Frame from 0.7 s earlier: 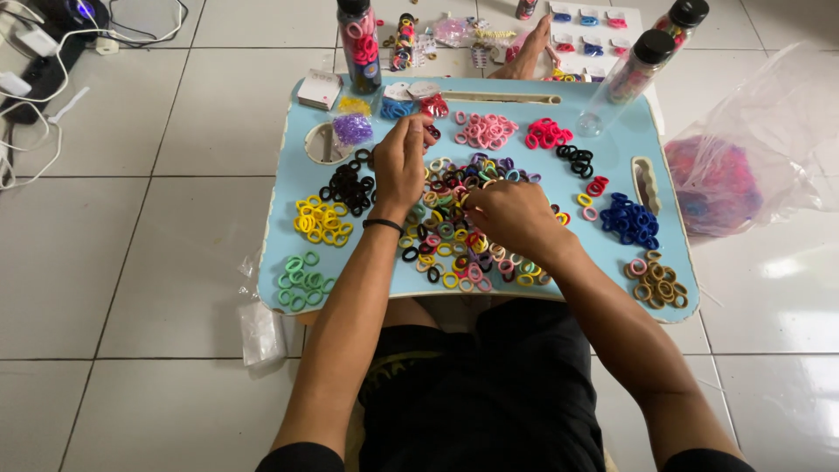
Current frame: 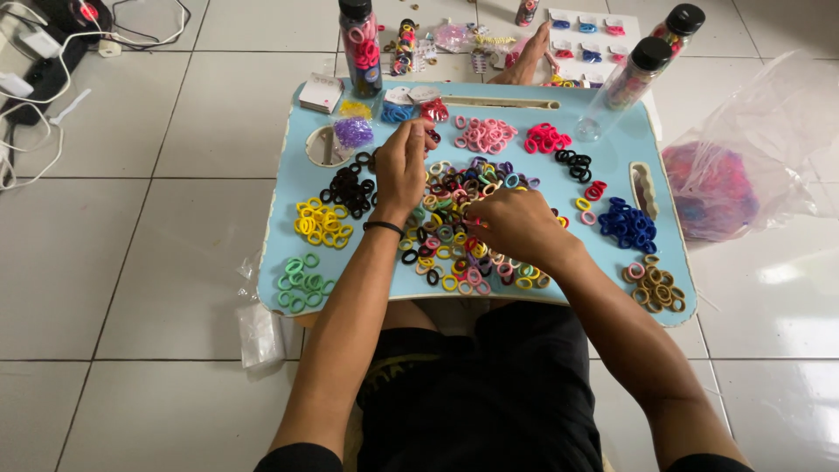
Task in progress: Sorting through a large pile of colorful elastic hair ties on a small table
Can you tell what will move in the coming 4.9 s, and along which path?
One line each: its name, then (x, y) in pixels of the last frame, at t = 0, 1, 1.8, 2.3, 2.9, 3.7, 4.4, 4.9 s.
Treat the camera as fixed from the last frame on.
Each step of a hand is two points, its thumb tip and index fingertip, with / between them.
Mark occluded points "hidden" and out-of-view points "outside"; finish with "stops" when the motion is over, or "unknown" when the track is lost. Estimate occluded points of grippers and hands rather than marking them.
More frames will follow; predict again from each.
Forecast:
light pink hair tie: (469, 220) (495, 124) hidden hidden hidden hidden hidden hidden
red hair tie: hidden (477, 224) (475, 220) (502, 168) (508, 128) hidden hidden hidden
right hand: (474, 230)/(473, 222) (493, 126)/(494, 124) (473, 227)/(471, 227) (505, 163)/(495, 170) (506, 135)/(504, 128) (481, 226)/(480, 224) (434, 248)/(436, 243) (432, 246)/(436, 242)

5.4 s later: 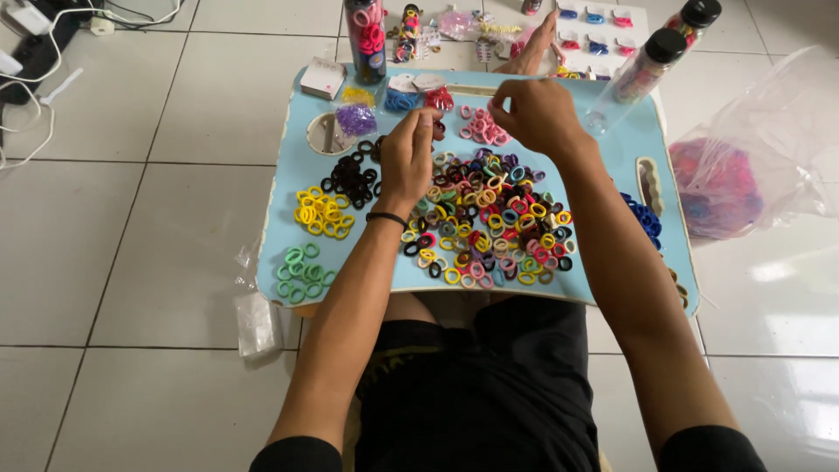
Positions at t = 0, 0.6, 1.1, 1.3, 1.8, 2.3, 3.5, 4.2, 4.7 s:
light pink hair tie: (493, 109) (445, 121) (456, 115) hidden hidden hidden hidden hidden hidden
light pink hair tie: hidden hidden hidden hidden hidden hidden (451, 184) (499, 105) hidden
right hand: (491, 103)/(494, 107) (483, 99)/(484, 102) (458, 118)/(456, 118) (475, 113)/(474, 114) (533, 151)/(534, 145) (476, 186)/(469, 179) (443, 188)/(454, 182) (498, 101)/(496, 99) (474, 101)/(472, 103)

